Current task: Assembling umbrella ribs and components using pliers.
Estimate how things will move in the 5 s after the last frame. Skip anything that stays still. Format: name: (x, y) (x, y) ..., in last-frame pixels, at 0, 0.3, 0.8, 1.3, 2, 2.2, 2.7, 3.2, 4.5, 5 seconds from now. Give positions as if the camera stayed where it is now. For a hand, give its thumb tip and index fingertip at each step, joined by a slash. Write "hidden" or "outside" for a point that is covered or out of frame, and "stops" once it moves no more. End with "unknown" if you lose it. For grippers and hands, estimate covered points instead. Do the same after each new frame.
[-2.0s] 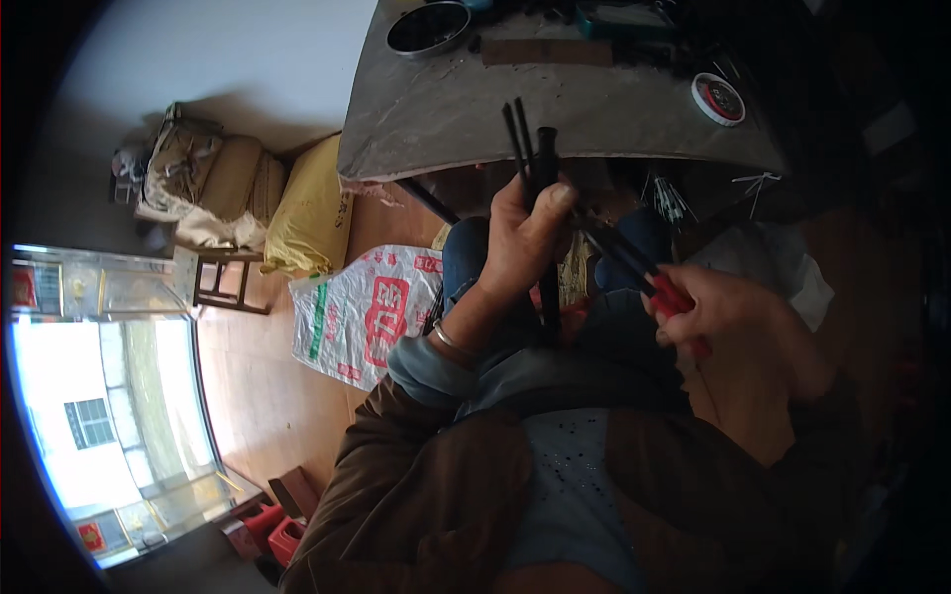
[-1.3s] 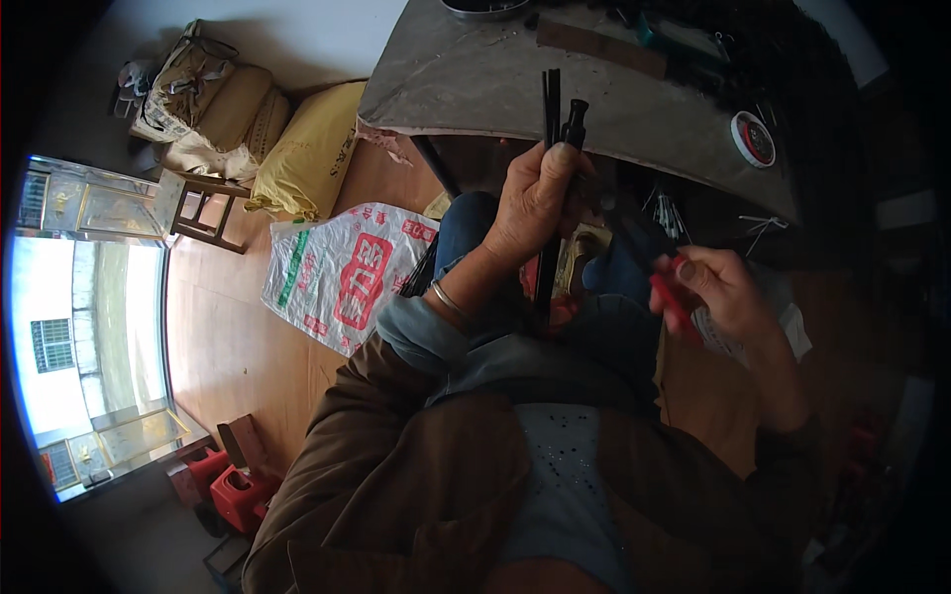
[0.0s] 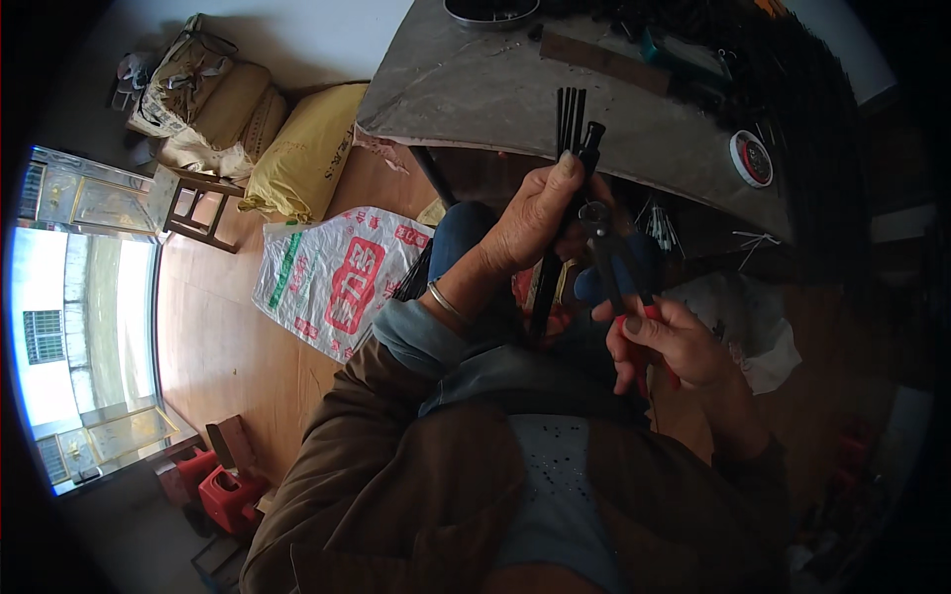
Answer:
bundle of black umbrella ribs: (559, 223) (556, 219) (550, 207) (574, 202) (577, 196) (575, 213) (574, 219) (564, 221) (531, 221) (534, 221)
red-handled pliers: (623, 288) (613, 286) (689, 233) (748, 138) (752, 129) (752, 122) (754, 113) (776, 143) (619, 165) (619, 167)
left hand: (566, 149)/(605, 207) (567, 150)/(602, 210) (553, 132)/(582, 180) (580, 128)/(602, 179) (586, 127)/(607, 175) (587, 147)/(606, 190) (585, 158)/(606, 197) (573, 159)/(598, 193) (531, 148)/(572, 162) (537, 145)/(573, 164)
right hand: (627, 316)/(598, 316) (615, 312)/(593, 332) (696, 233)/(701, 209) (753, 154)/(760, 151) (756, 146)/(764, 143) (757, 144)/(763, 143) (758, 135)/(767, 137) (753, 128)/(750, 142) (577, 168)/(562, 180) (573, 173)/(564, 178)

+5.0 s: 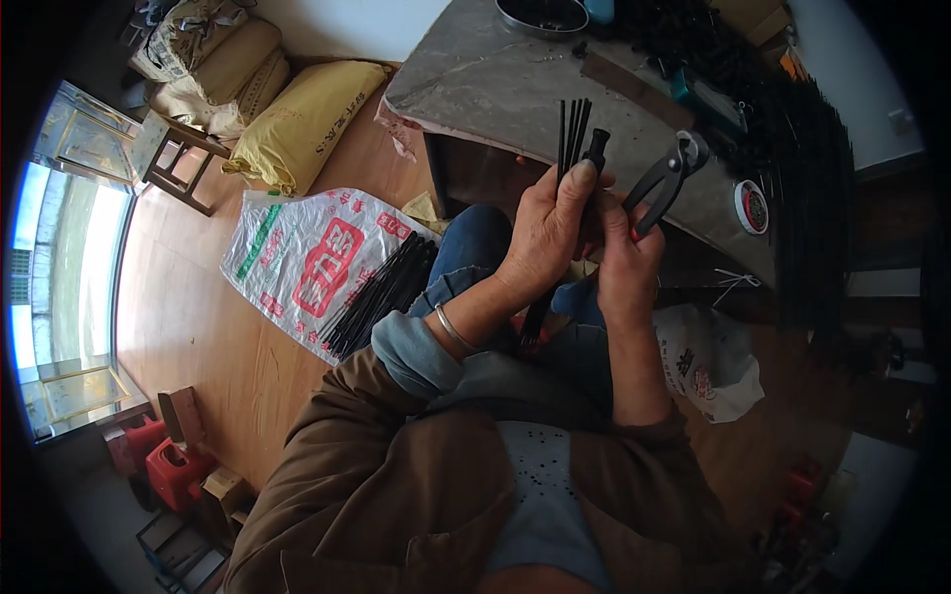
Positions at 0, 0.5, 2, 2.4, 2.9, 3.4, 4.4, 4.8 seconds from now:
bundle of black umbrella ribs: (562, 235) (550, 225) (566, 233) (581, 238) (561, 224) (463, 138) (573, 283) (571, 288)
red-handled pliers: (654, 199) (651, 269) (641, 297) (663, 308) (666, 183) (677, 171) stops
left hand: (584, 162)/(605, 186) (562, 143)/(596, 203) (582, 152)/(609, 219) (605, 165)/(623, 234) (600, 149)/(588, 169) outside/(343, 28) (612, 228)/(617, 223) (604, 214)/(593, 225)
right hand: (607, 195)/(594, 198) (631, 290)/(615, 269) (626, 318)/(613, 300) (649, 332)/(633, 318) (654, 208)/(674, 194) (605, 263)/(611, 233) (568, 255)/(578, 245) (592, 248)/(595, 250)

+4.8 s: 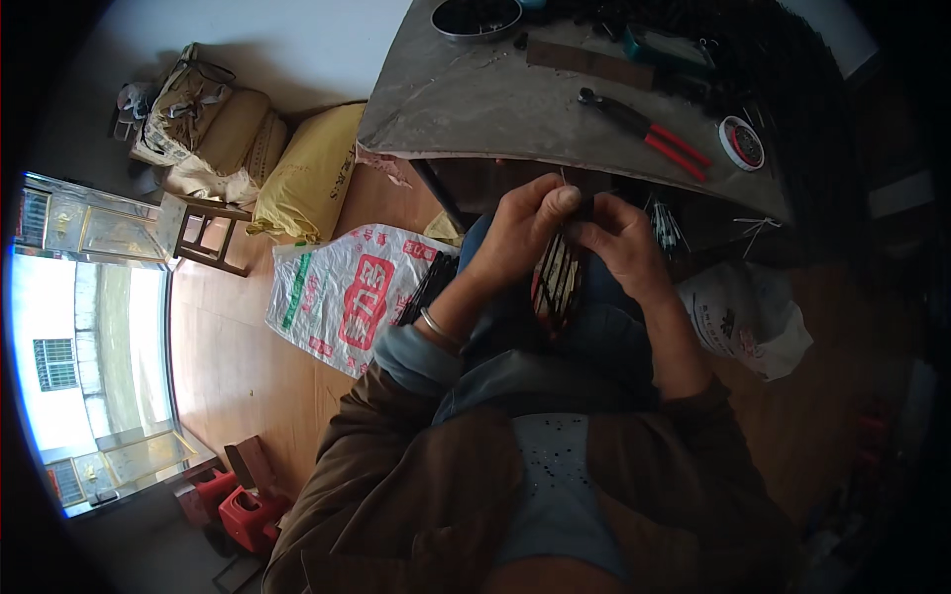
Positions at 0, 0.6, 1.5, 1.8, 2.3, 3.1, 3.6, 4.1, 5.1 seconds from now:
bundle of black umbrella ribs: (559, 270) (545, 261) (558, 229) (562, 218) (568, 228) (565, 224) (549, 236) (544, 243) (549, 237)
small black plastic umbrella cap: hidden hidden hidden hidden hidden hidden (525, 148) (527, 146) (556, 145)
left hand: (568, 191)/(565, 204) (587, 205)/(575, 217) (468, 32)/(455, 31) (466, 38)/(459, 36) (477, 37)/(487, 34) (528, 34)/(530, 33) (505, 132)/(533, 132) (508, 125)/(536, 137) (538, 131)/(561, 137)
right hand: (570, 227)/(576, 228) (574, 223)/(570, 218) (564, 201)/(565, 196) (567, 196)/(566, 194) (573, 206)/(572, 202) (565, 187)/(564, 194) (541, 186)/(532, 187) (538, 190)/(534, 196) (550, 183)/(544, 191)

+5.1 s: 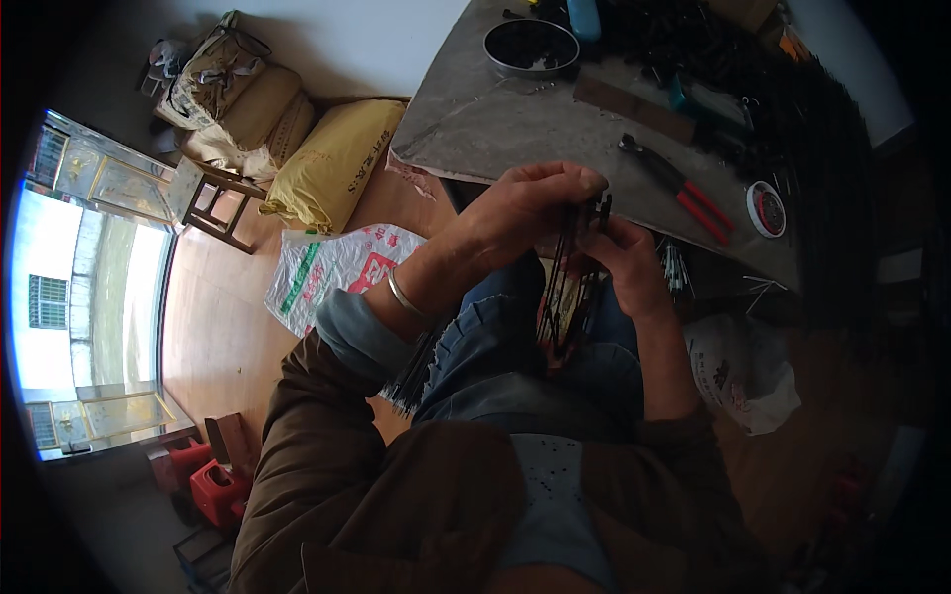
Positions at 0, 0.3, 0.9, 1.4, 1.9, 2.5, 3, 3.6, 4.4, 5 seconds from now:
bundle of black umbrella ribs: (572, 285) (573, 286) (571, 287) (573, 284) (580, 286) (586, 300) (581, 307) (567, 285) (565, 296) (534, 279)
small black plastic umbrella cap: (594, 196) (579, 195) (583, 195) (586, 189) (592, 186) (605, 222) (600, 234) (587, 177) (563, 197) (539, 188)
left hand: (580, 180)/(601, 188) (565, 178)/(586, 177) (569, 178)/(592, 186) (574, 175)/(588, 182) (590, 194)/(600, 176) (597, 229)/(614, 206) (592, 235)/(622, 214) (603, 189)/(583, 166) (575, 206)/(578, 188) (521, 171)/(553, 201)
right hand: (581, 231)/(573, 236) (580, 235)/(572, 239) (581, 233)/(573, 237) (582, 228)/(574, 230) (599, 220)/(588, 228) (588, 246)/(591, 257) (578, 261)/(584, 264) (575, 204)/(579, 225) (573, 232)/(577, 259) (557, 210)/(564, 195)

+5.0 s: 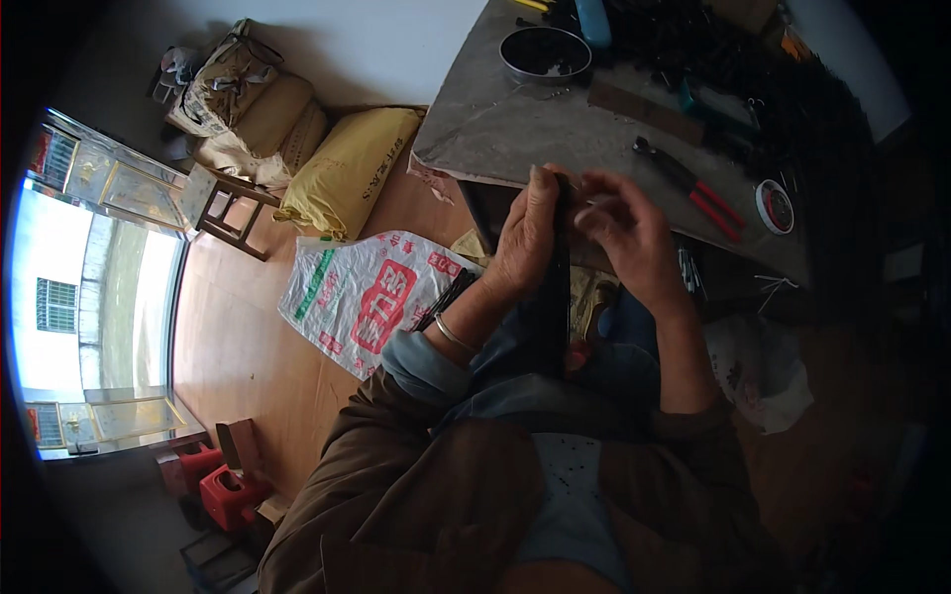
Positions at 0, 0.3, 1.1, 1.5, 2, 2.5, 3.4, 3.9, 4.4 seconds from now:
bundle of black umbrella ribs: (559, 275) (555, 280) (547, 281) (545, 298) (543, 304) (543, 299) (526, 314) (541, 309) (541, 309)
red-handled pliers: (691, 184) (691, 184) (687, 182) (710, 183) (668, 228) (626, 276) (631, 281) (628, 308) (624, 302)
small black plastic umbrella cap: (562, 187) (561, 199) (546, 217) (563, 209) (567, 213) (563, 222) (556, 235) (571, 239) (573, 238)
left hand: (545, 170)/(575, 200) (540, 180)/(569, 215) (518, 181)/(573, 214) (538, 169)/(594, 217) (543, 168)/(593, 212) (545, 174)/(586, 226) (529, 194)/(580, 238) (551, 187)/(590, 246) (555, 188)/(590, 250)
right hand: (579, 208)/(585, 194) (586, 193)/(592, 203) (695, 198)/(710, 196) (689, 209)/(696, 210) (693, 246)/(698, 223) (644, 324)/(636, 310) (634, 328)/(630, 298) (630, 322)/(610, 323) (621, 323)/(612, 341)

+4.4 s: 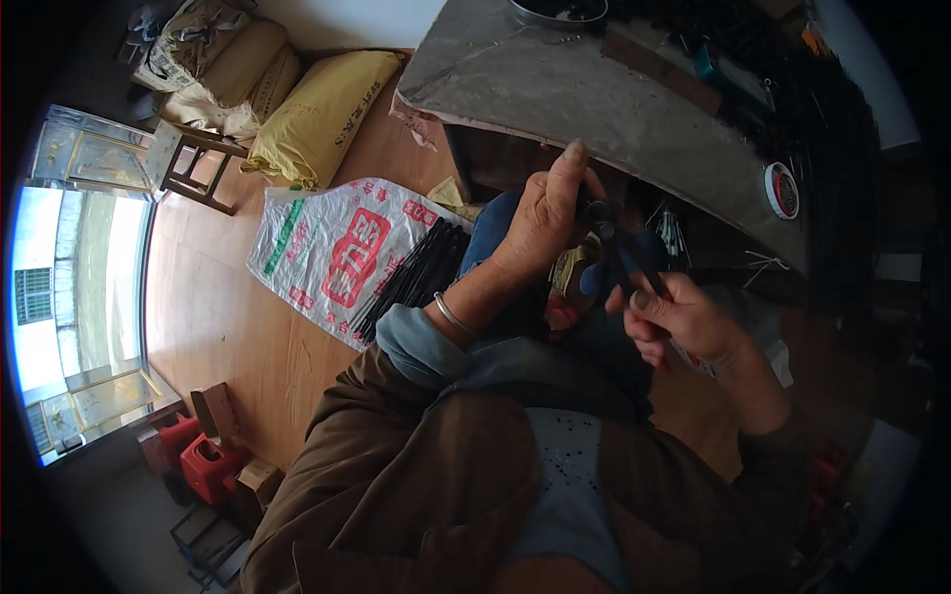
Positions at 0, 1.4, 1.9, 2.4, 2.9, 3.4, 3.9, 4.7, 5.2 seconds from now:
bundle of black umbrella ribs: (544, 275) (544, 240) (540, 251) (556, 262) (555, 274) (548, 280) (550, 278) (546, 280) (517, 271)
red-handled pliers: (635, 273) (665, 138) (631, 197) (650, 174) (645, 182) (648, 180) (648, 183) (630, 209) (618, 255)
small black plastic umbrella cap: (584, 198) (536, 175) (526, 182) (569, 188) hidden hidden hidden hidden (533, 177)
left hand: (570, 141)/(599, 212) (520, 124)/(556, 183) (509, 133)/(553, 186) (538, 150)/(591, 162) (545, 154)/(595, 170) (547, 152)/(599, 173) (547, 153)/(601, 175) (543, 149)/(595, 174) (501, 128)/(562, 183)
right hand: (631, 296)/(617, 313) (671, 156)/(670, 123) (651, 187)/(651, 179) (604, 173)/(589, 185) (600, 181)/(583, 188) (600, 181)/(587, 190) (601, 180)/(586, 189) (581, 198)/(577, 193) (603, 278)/(579, 244)

